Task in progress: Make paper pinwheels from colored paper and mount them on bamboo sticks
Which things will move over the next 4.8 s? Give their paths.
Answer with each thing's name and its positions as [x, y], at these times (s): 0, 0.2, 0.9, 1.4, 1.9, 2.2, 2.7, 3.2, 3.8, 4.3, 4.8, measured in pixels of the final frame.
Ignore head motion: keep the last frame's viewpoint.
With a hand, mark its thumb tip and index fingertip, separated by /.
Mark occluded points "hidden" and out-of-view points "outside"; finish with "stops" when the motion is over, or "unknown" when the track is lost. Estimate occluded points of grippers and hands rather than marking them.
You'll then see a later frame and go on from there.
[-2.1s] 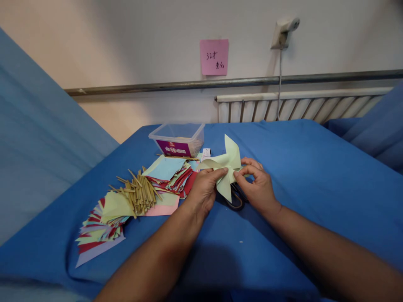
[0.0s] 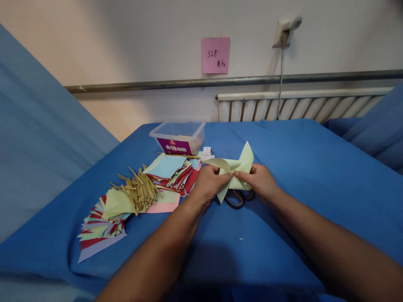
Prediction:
light green paper pinwheel: [234, 172] [231, 169] [206, 153] [205, 153] [204, 151] [206, 152] [210, 153] [215, 157] [216, 156] [222, 160] [225, 160]
left hand: [237, 176]/[234, 172] [231, 171]/[229, 169] [207, 155]/[203, 155] [207, 156]/[204, 154] [206, 155]/[203, 154] [208, 155]/[205, 155] [211, 157]/[208, 155] [215, 159]/[213, 157] [216, 159]/[214, 157] [222, 162]/[219, 160] [224, 164]/[223, 162]
right hand: [232, 173]/[232, 171] [236, 167]/[234, 168] [217, 182]/[210, 183] [212, 179]/[205, 175] [215, 181]/[208, 173] [221, 170]/[220, 170] [240, 174]/[241, 178] [240, 175]/[239, 178] [241, 173]/[240, 171] [238, 166]/[242, 171] [238, 167]/[241, 172]

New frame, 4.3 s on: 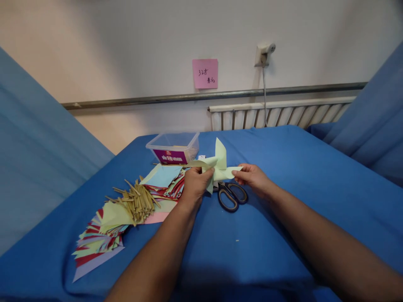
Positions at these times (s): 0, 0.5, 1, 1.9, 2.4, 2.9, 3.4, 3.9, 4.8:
right hand: [231, 172]/[236, 177] [231, 173]/[235, 177] [231, 173]/[234, 178] [238, 181]/[238, 184] [243, 180]/[242, 182] [244, 179]/[242, 181] [241, 180]/[240, 183] stops

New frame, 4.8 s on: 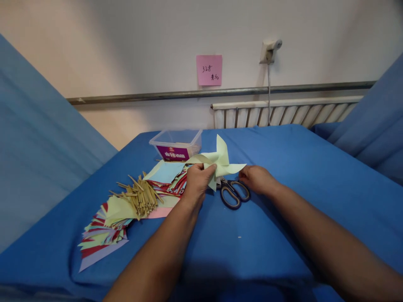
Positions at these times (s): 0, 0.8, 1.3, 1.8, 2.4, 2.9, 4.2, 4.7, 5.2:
light green paper pinwheel: [219, 162] [218, 162] [218, 162] [226, 165] [227, 166] [228, 165] [230, 160] [233, 161] [232, 166]
left hand: [219, 165]/[216, 166] [219, 165]/[216, 167] [217, 166]/[216, 166] [226, 169]/[224, 168] [230, 171]/[228, 169] [230, 172]/[230, 170] [229, 168]/[229, 167] [230, 169]/[230, 168] [228, 173]/[228, 170]
right hand: [241, 178]/[241, 181] [240, 178]/[241, 181] [243, 176]/[242, 179] [234, 171]/[231, 172] [234, 171]/[232, 173] [234, 172]/[233, 173] [232, 166]/[234, 163] [231, 167]/[232, 161] [229, 169]/[228, 166]

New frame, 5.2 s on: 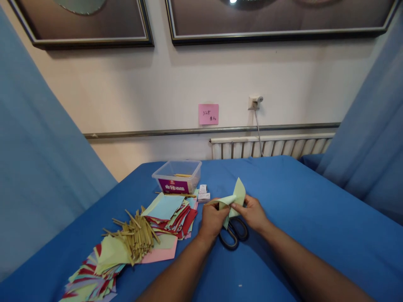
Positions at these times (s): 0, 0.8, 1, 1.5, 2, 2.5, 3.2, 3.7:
left hand: [230, 207]/[230, 204] [230, 207]/[228, 207] [230, 208]/[229, 208] [232, 207]/[231, 205] [233, 205]/[230, 201] [232, 204]/[230, 201] [232, 206]/[231, 203] [237, 211]/[236, 197]
right hand: [230, 204]/[230, 200] [230, 204]/[230, 202] [230, 204]/[230, 201] [230, 204]/[229, 200] [231, 203]/[230, 199] [233, 204]/[231, 200] [231, 204]/[230, 201] [241, 199]/[241, 200]

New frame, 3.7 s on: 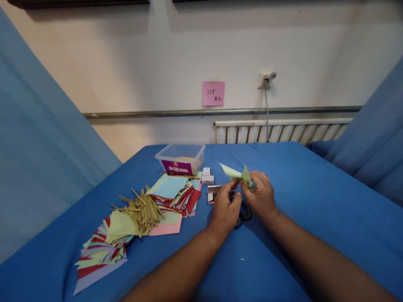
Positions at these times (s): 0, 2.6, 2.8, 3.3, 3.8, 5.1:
light green paper pinwheel: [241, 176] [235, 198] [245, 198] [237, 193] [233, 190] [222, 182]
thin bamboo stick: hidden [219, 175] [243, 167] [238, 184] [241, 195] [233, 207]
left hand: [240, 192]/[239, 180] [245, 196]/[243, 193] [245, 198]/[244, 194] [239, 192]/[237, 188] [234, 189]/[229, 184] [226, 182]/[222, 181]
right hand: [244, 182]/[244, 182] [230, 179]/[238, 182] [252, 175]/[259, 176] [255, 184]/[258, 180] [256, 191]/[256, 193] [228, 190]/[228, 193]

